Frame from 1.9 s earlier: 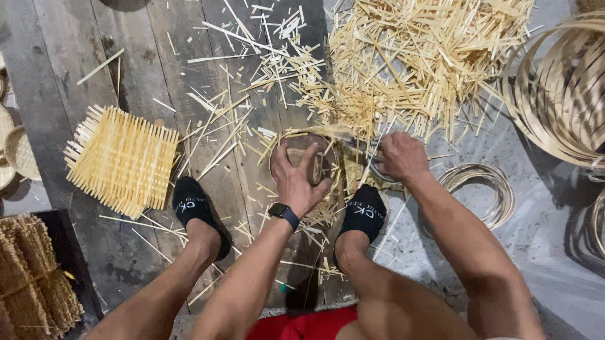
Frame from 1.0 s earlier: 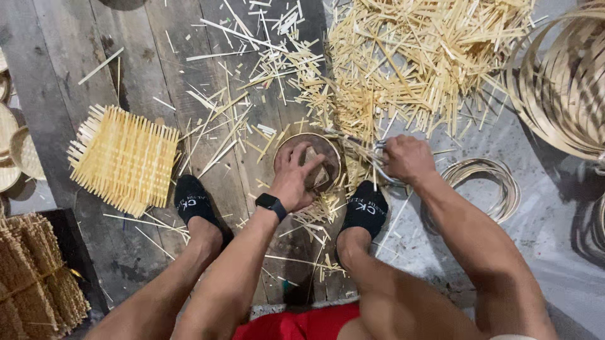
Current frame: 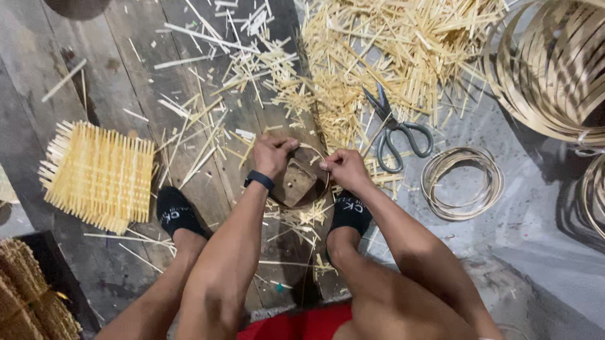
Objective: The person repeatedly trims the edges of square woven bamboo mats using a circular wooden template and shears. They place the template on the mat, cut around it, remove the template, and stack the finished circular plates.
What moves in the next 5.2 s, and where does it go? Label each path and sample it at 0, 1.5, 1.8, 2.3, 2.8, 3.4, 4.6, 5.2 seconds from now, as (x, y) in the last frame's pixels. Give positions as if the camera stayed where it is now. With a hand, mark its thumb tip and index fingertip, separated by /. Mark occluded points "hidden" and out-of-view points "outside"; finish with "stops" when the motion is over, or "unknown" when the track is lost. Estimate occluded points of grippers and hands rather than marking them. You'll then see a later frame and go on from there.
round wooden template with block handle: (297, 178) (294, 177) (308, 162) (341, 177) (337, 179) (294, 163) hidden hidden
round woven bamboo plate: (299, 174) (288, 177) (289, 163) (269, 171) hidden hidden hidden hidden
woven bamboo mat: (100, 176) (100, 176) (100, 176) (100, 176) (100, 176) (100, 176) (290, 164) (271, 167)
left hand: (295, 143)/(290, 139) (276, 191)/(275, 185) (279, 168)/(278, 149) (247, 135)/(251, 132) (228, 90)/(238, 90) (214, 152)/(194, 142) (271, 191)/(262, 178) (236, 176)/(228, 163)
right hand: (320, 162)/(326, 163) (314, 185)/(325, 158) (300, 182)/(318, 158) (351, 180)/(346, 165) (349, 183)/(344, 173) (316, 170)/(317, 171) (319, 163)/(323, 154) (331, 161)/(345, 147)

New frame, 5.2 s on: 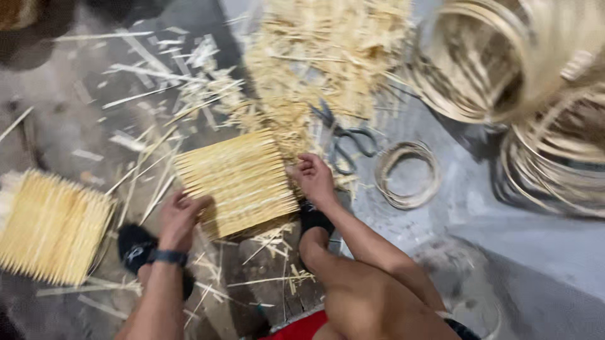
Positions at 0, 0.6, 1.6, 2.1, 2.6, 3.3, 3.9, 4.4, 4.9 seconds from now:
woven bamboo mat: (237, 184) (240, 181) (240, 181) (240, 181) (240, 181) (240, 181) (240, 181) (240, 181) (249, 169)
thin bamboo ring: hidden (412, 148) (287, 272) (242, 205) (244, 193) (250, 176) (246, 176) (250, 177) (257, 174)
left hand: (204, 200)/(194, 189) (206, 173)/(207, 166) (196, 182)/(233, 225) (160, 176)/(180, 188) (183, 167)/(190, 181) (217, 182)/(211, 181) (217, 179)/(208, 176) (220, 181)/(213, 179) (237, 144)/(237, 141)
right hand: (293, 170)/(304, 156) (382, 190)/(386, 186) (236, 237)/(235, 231) (288, 143)/(278, 168) (279, 155)/(284, 165) (281, 159)/(282, 154) (272, 155)/(275, 149) (275, 156)/(277, 151) (252, 207)/(237, 176)

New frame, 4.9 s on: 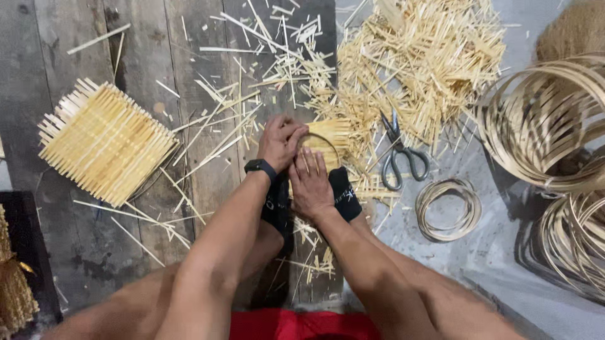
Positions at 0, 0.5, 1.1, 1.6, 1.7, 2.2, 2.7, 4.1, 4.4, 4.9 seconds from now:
metal shears: (398, 147) (398, 147) (398, 147) (397, 149) (396, 150) (393, 173) (369, 175) (359, 160) (356, 157) (353, 158)
round wooden template with block handle: hidden hidden (302, 155) (293, 170) (295, 169) (307, 160) (307, 157) (315, 165) (317, 163) (312, 165)
woven bamboo mat: (310, 156) (305, 165) (325, 160) (298, 173) (299, 171) (307, 161) (306, 159) (313, 166) (314, 164) (309, 163)
left hand: (304, 129)/(303, 125) (302, 129)/(294, 136) (301, 172)/(309, 161) (306, 190)/(280, 154) (312, 184)/(286, 147) (320, 179)/(299, 139) (320, 174)/(296, 139) (315, 184)/(325, 148) (325, 187)/(311, 142) (308, 191)/(320, 145)
right hand: (293, 192)/(290, 158) (312, 124)/(319, 149) (469, 156)/(478, 164) (383, 171)/(408, 156) (386, 172)/(402, 161) (365, 184)/(367, 185) (363, 187)/(381, 176) (367, 168)/(377, 157) (365, 170)/(380, 159) (364, 169)/(373, 154)

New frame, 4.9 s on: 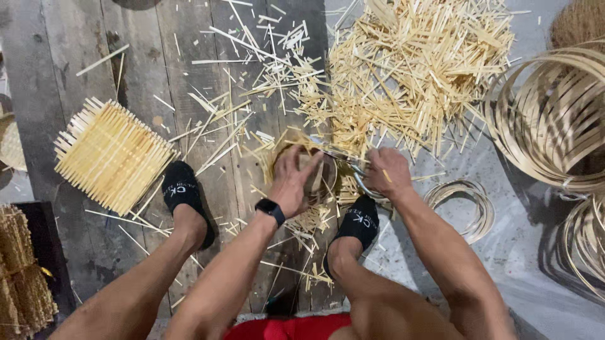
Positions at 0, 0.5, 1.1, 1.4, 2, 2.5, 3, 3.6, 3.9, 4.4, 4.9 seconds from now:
metal shears: (350, 161) (361, 164) (354, 164) (359, 161) (393, 146) (398, 151) stops
round wooden template with block handle: (307, 170) (304, 170) (303, 167) (303, 173) (303, 173) (309, 186) (306, 180) (304, 172) (306, 171) (321, 175) (355, 189)
woven bamboo mat: (303, 168) (302, 168) (303, 167) (302, 173) (304, 173) (312, 181) (308, 178) (305, 173) (306, 172) (309, 172) (222, 74)
left hand: (305, 196)/(313, 150) (310, 196)/(306, 151) (318, 189)/(302, 148) (306, 199)/(312, 158) (303, 169)/(285, 139) (314, 146)/(310, 145) (287, 149)/(281, 144) (283, 175)/(284, 175) (292, 185)/(295, 183) (298, 167)/(297, 161) (172, 56)/(192, 66)
right hand: (364, 171)/(373, 156) (369, 172)/(380, 161) (358, 177)/(376, 163) (370, 168)/(378, 158) (380, 164)/(406, 157) (328, 168)/(331, 164) (332, 175)/(343, 168) (332, 180)/(331, 185) (326, 188)/(324, 191) (315, 186)/(322, 168) (369, 195)/(359, 175)

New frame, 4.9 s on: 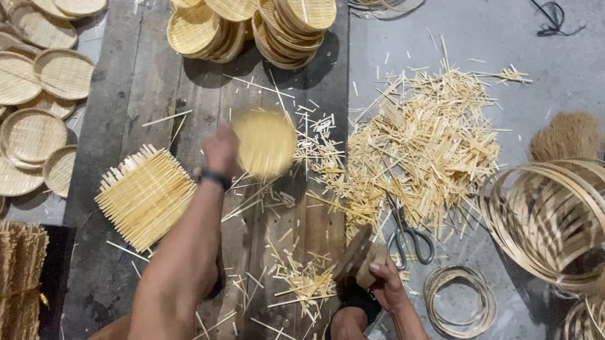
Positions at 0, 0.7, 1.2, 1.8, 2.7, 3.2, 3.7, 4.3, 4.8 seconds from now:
round wooden template with block handle: (362, 258) (318, 242) (319, 235) (318, 232) (317, 235) (316, 235) (315, 235) hidden hidden
woven bamboo mat: (146, 198) (146, 198) (152, 193) (118, 153) (163, 184) (166, 181) (173, 184) (313, 234) (303, 233)
woven bamboo mat: hidden hidden hidden hidden (160, 180) (163, 178) (178, 182) stops
left hand: (228, 125)/(240, 133) (301, 222)/(296, 215) (173, 212)/(167, 202) (119, 176)/(117, 172) (171, 219)/(170, 206) (174, 216)/(172, 209) (153, 193)/(155, 189) (281, 269)/(280, 254) (274, 237)/(271, 232)
right hand: (375, 265)/(366, 245) (352, 232)/(336, 229) (343, 252)/(339, 263) (350, 251)/(342, 259) (349, 256)/(343, 262) (352, 257)/(343, 259) (350, 257)/(343, 260) (342, 241)/(343, 236) (338, 243)/(340, 238)

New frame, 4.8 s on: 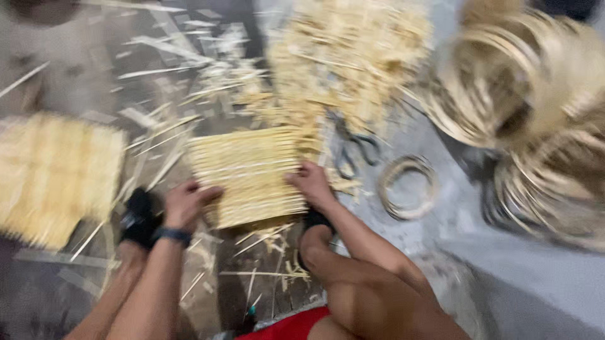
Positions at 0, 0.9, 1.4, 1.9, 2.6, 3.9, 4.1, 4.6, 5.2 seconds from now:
thin bamboo ring: hidden (460, 187) (356, 146) (306, 264) (300, 217) (255, 174) stops
left hand: (219, 191)/(215, 186) (199, 175)/(178, 164) (314, 175)/(325, 159) (250, 177)/(268, 205) (247, 149)/(268, 179) (204, 160)/(211, 168) (216, 173)/(211, 172) (219, 174)/(211, 171) (224, 177)/(215, 174)
right hand: (289, 174)/(290, 169) (449, 189)/(445, 195) (344, 217)/(365, 195) (270, 224)/(276, 208) (278, 181)/(275, 163) (291, 158)/(292, 152) (288, 159)/(294, 153) (283, 159)/(288, 153) (284, 160)/(288, 154)

